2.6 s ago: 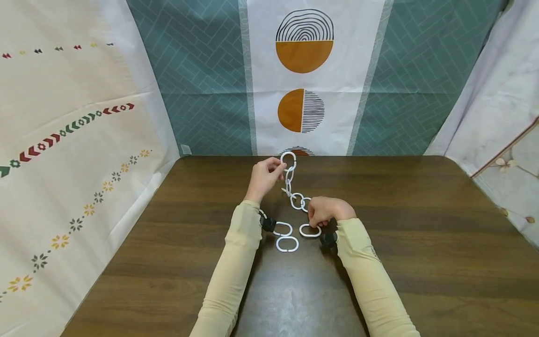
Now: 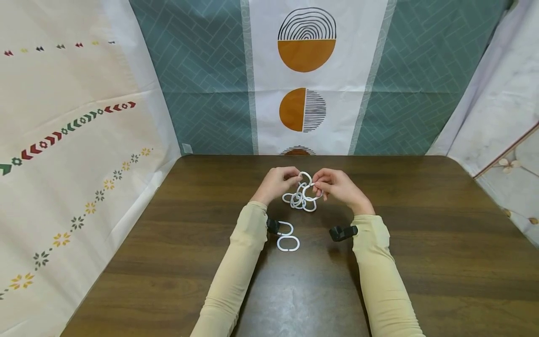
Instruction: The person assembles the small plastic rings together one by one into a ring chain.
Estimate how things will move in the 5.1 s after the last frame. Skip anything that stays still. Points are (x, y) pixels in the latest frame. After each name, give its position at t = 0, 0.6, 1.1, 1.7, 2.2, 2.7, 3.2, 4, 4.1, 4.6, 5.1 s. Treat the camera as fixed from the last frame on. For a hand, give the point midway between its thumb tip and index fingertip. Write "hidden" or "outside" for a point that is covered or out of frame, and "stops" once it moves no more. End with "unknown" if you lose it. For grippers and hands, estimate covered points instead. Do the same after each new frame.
white plastic C-ring: (311, 192) (311, 188) (320, 175) (310, 178) (304, 177) (298, 176) stops
white plastic C-ring: (284, 228) (284, 228) (284, 228) (284, 228) (284, 228) (284, 228) (281, 230) (294, 235) (296, 235) (294, 211) (307, 183)
right hand: (312, 184) (312, 181) (322, 167) (312, 172) (306, 166) (286, 206) (277, 231) (286, 232) (287, 232) (285, 205) (307, 176)

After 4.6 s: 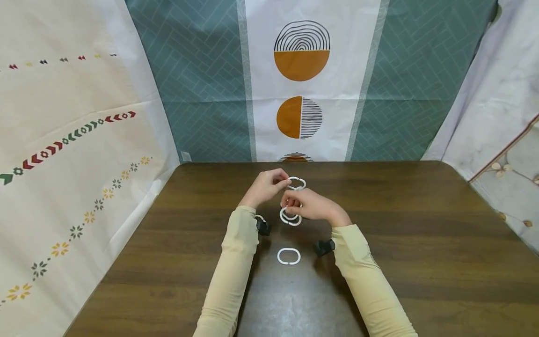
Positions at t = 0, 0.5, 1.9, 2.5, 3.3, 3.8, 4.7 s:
white plastic C-ring: (296, 183) (297, 183) (304, 188) (304, 190) (294, 192) stops
white plastic C-ring: (291, 216) (305, 188) (311, 184) (307, 181) (298, 182) stops
right hand: (283, 210) (304, 182) (308, 179) (306, 178) (302, 185) (305, 187) (289, 245)

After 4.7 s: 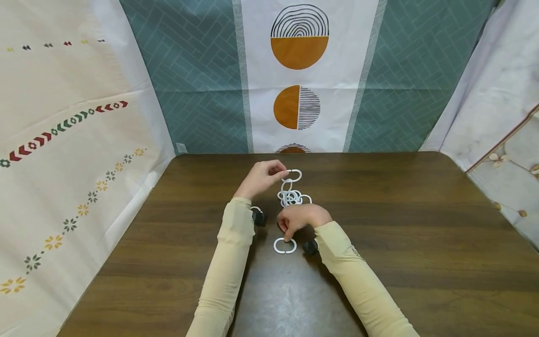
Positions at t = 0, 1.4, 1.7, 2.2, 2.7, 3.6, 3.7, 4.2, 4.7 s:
white plastic C-ring: (285, 246) (302, 170) (300, 172) (298, 172) (299, 174) (299, 171) (300, 170) (296, 171) (283, 174)
left hand: (286, 173) (288, 177) (289, 177) (289, 176) (288, 176) (294, 175) (292, 174) (286, 175) (274, 172)
right hand: (286, 237) (305, 173) (304, 174) (299, 178) (297, 181) (297, 179) (297, 178) (296, 177) (293, 188)

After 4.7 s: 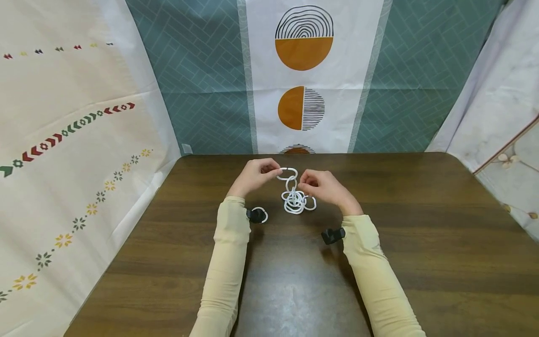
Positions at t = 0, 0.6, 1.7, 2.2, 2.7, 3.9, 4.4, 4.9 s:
white plastic C-ring: (259, 214) (259, 214) (285, 211) (295, 191) (299, 168) (300, 167) (299, 169) (308, 172)
left hand: (278, 172) (279, 172) (281, 174) (285, 176) (288, 178) (287, 175) (286, 174) (285, 179)
right hand: (297, 188) (267, 221) (280, 199) (299, 185) (303, 171) (298, 178) (300, 177) (310, 169)

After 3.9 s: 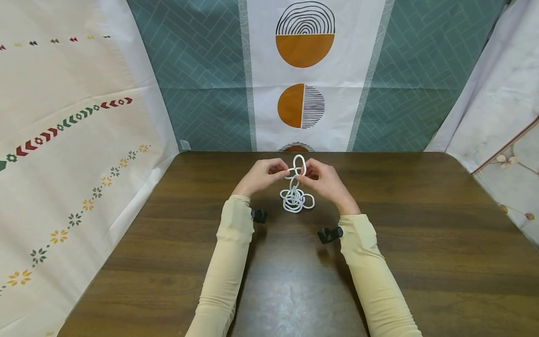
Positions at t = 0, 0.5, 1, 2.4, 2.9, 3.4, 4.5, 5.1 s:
white plastic ring chain: (294, 197) (295, 197) (295, 196) (286, 196) (279, 196) (278, 194) (286, 193) (294, 197)
white plastic C-ring: (294, 183) (299, 185) (298, 186) (275, 188) (262, 178) (250, 176) (253, 186) (256, 193)
white plastic C-ring: (294, 173) (293, 175) (294, 177) (271, 173) (256, 164) (240, 164) (238, 180) (241, 191)
white plastic C-ring: (299, 166) (299, 168) (307, 171) (269, 158) (249, 148) (227, 154) (223, 175) (228, 189)
left hand: (286, 174) (285, 173) (284, 177) (263, 158) (243, 146) (228, 145) (221, 170) (219, 188)
right hand: (297, 177) (300, 176) (309, 167) (303, 197) (320, 196) (330, 197) (345, 197) (362, 196)

